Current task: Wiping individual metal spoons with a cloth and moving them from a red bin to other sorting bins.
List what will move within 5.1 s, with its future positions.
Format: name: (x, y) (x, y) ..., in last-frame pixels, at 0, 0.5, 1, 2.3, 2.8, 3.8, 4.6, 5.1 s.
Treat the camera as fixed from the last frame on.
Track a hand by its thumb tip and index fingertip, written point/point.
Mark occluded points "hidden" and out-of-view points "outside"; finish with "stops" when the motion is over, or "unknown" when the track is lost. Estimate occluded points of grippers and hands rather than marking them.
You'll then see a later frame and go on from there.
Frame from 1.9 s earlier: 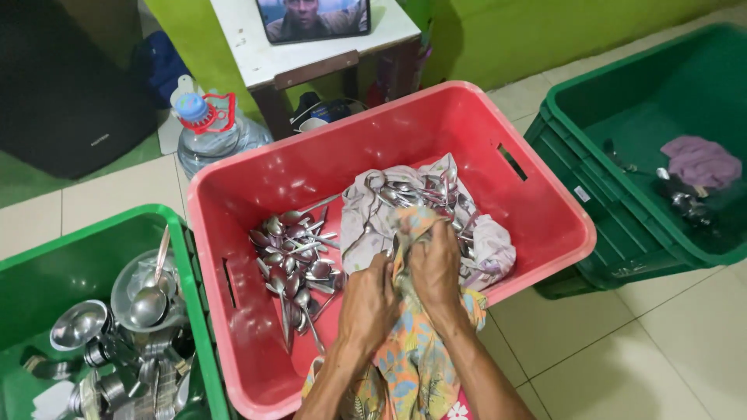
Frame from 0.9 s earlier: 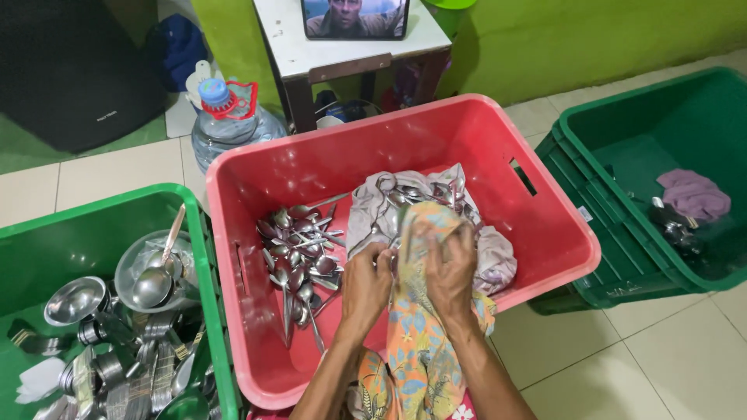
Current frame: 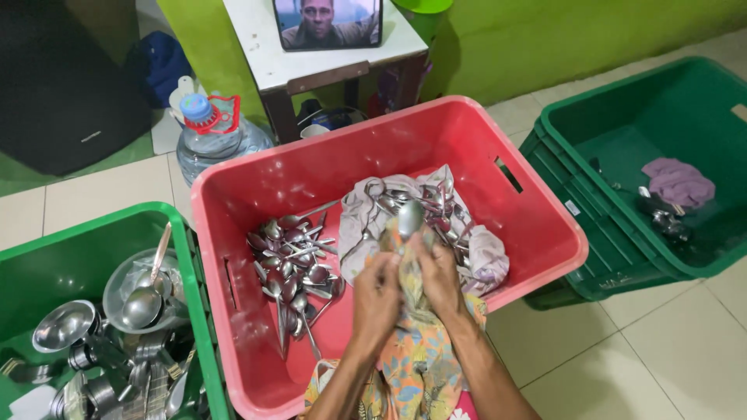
orange floral cloth: (420, 338) (424, 331) (421, 351) (415, 333) (418, 330) (408, 358) (420, 324) (456, 320)
metal spoon: (409, 228) (444, 218) (373, 248) (416, 225) (410, 275) (363, 242) (321, 227) hidden
left hand: (396, 261)/(410, 268) (420, 295)/(406, 315) (370, 228)/(383, 243) (393, 289)/(410, 288) (392, 289)/(386, 310) (361, 241)/(369, 254) (331, 251)/(319, 238) (371, 238)/(370, 235)
right hand: (416, 237)/(404, 260) (446, 225)/(434, 251) (381, 266)/(393, 289) (411, 241)/(407, 251) (427, 226)/(424, 236) (382, 260)/(380, 273) (474, 233)/(459, 246) (378, 327)/(398, 329)

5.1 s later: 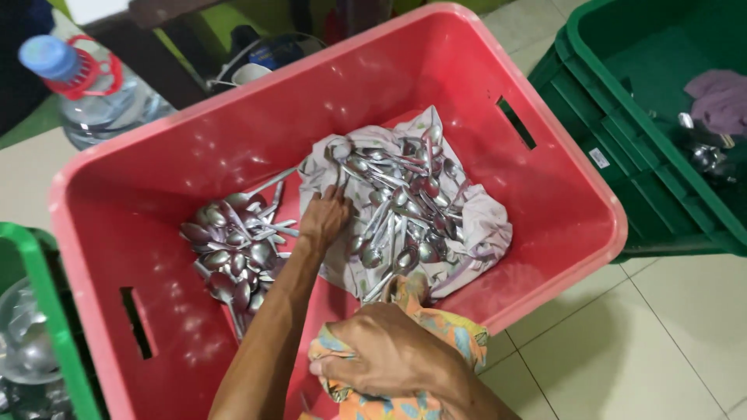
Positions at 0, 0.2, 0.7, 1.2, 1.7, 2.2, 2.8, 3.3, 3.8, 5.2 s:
orange floral cloth: (434, 344) (436, 334) (432, 329) (425, 325) (392, 385) (392, 380) (394, 389) (381, 419) (391, 345) (370, 412)
metal spoon: hidden hidden hidden hidden (372, 181) hidden hidden hidden (324, 235) (279, 256)
left hand: (342, 206)/(342, 201) (346, 202)/(344, 193) (408, 242)/(423, 230) (424, 202)/(437, 195) (373, 169)/(368, 159) (354, 271)/(366, 270) (340, 294)/(354, 291) (319, 284)/(330, 286) (321, 273)/(328, 268) (256, 226)/(273, 244)
right hand: (328, 368)/(359, 359) (327, 363)/(362, 356) (325, 368)/(356, 361) (331, 369)/(349, 362) (333, 314)/(329, 308) (384, 256)/(387, 239) (373, 264)/(364, 235) (320, 277)/(319, 278) (393, 202)/(388, 193) (306, 309)/(299, 325)

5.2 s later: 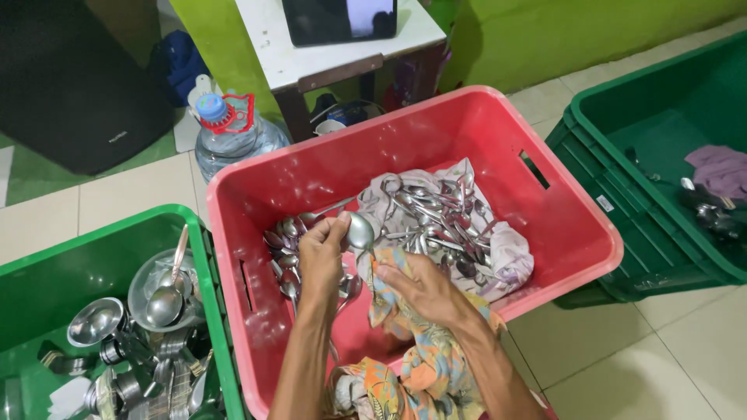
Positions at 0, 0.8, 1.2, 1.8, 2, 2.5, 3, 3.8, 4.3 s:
orange floral cloth: (426, 350) (432, 342) (433, 332) (430, 302) (420, 337) (430, 338) (430, 323) (429, 327) (495, 321)
metal spoon: (363, 237) (366, 241) (387, 243) (417, 253) (429, 203) (419, 188) (388, 257) (418, 263) hidden
left hand: (347, 217)/(356, 231) (327, 228)/(339, 246) (353, 252)/(365, 241) (389, 279)/(397, 268) (389, 265)/(395, 262) (423, 295)/(426, 269) (369, 271)/(376, 273) (404, 281)/(414, 306) (330, 263)/(319, 261)
right hand: (382, 273)/(376, 285) (417, 245)/(419, 241) (429, 232)/(437, 222) (465, 201)/(457, 196) (413, 230)/(410, 236) (423, 226)/(416, 223) (423, 226)/(420, 223) (445, 221)/(428, 217) (579, 248)/(564, 238)

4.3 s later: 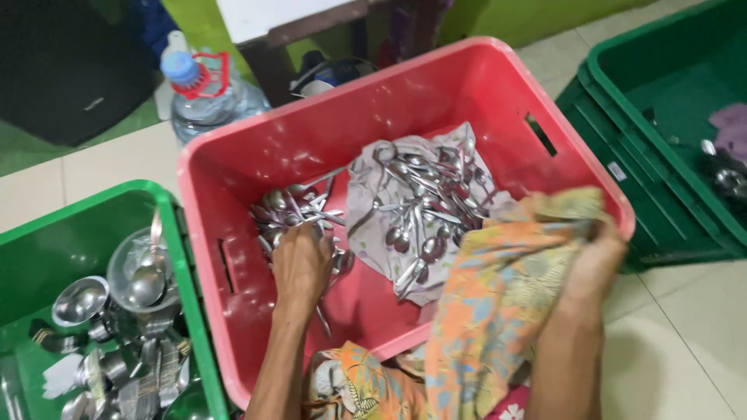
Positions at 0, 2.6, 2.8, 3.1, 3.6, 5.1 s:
orange floral cloth: (500, 297) hidden (435, 319) (433, 317) (452, 298) (446, 299)
metal spoon: hidden hidden hidden (429, 167) (417, 203) (427, 159)
left hand: (325, 239)/(314, 236) (433, 228)/(432, 212) (448, 219)/(464, 198) (434, 173)/(434, 174) (408, 212)/(418, 210) (382, 218)/(393, 212)

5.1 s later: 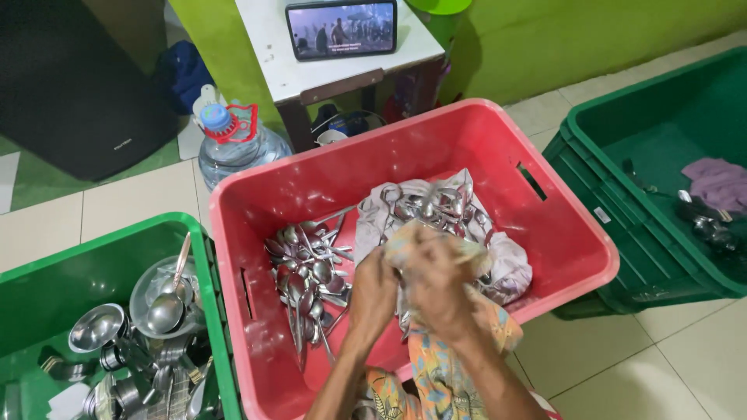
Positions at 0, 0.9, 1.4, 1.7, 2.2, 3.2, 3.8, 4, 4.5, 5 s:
orange floral cloth: (446, 344) (443, 343) (448, 348) (445, 361) (445, 363) (445, 340) (462, 303) (465, 311) (443, 338) (445, 330)
metal spoon: (427, 210) (414, 213) (450, 207) (394, 271) (368, 260) (434, 240) (453, 254) (468, 250) (428, 254) (395, 241)
left hand: (385, 264)/(395, 257) (397, 257)/(408, 259) (447, 303)/(435, 324) (378, 239)/(369, 240) (359, 239)/(374, 250) (432, 284)/(436, 318) (475, 348)/(474, 310) (446, 341)/(451, 347) (409, 277)/(420, 300) (378, 267)/(387, 274)
right hand: (401, 266)/(390, 251) (425, 247)/(412, 240) (445, 225)/(439, 228) (393, 280)/(384, 284) (406, 278)/(395, 276) (443, 230)/(440, 242) (498, 210)/(485, 222) (510, 210)/(492, 220) (456, 215)/(450, 228) (470, 218)/(463, 212)

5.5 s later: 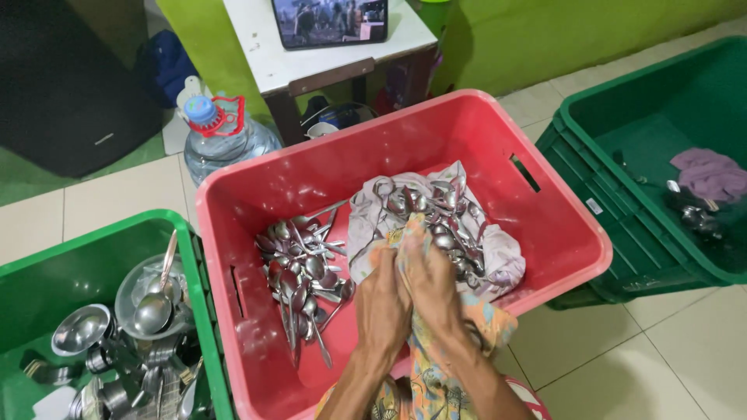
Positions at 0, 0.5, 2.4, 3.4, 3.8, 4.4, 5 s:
orange floral cloth: (438, 356) (430, 343) (410, 376) (438, 339) (444, 312) (442, 338) (443, 328)
metal spoon: hidden hidden hidden (398, 255) (414, 228) (457, 217) (438, 236)
left hand: (402, 269)/(399, 264) (363, 234)/(374, 241) (439, 242)/(443, 230) (399, 262)/(404, 261) (388, 266)/(398, 248) (420, 273)/(422, 251) (409, 274)/(415, 295)
right hand: (412, 244)/(405, 266) (387, 258)/(373, 260) (329, 372)/(326, 382) (421, 238)/(425, 207) (463, 214)/(456, 211) (430, 239)/(425, 228) (447, 220)/(443, 206)

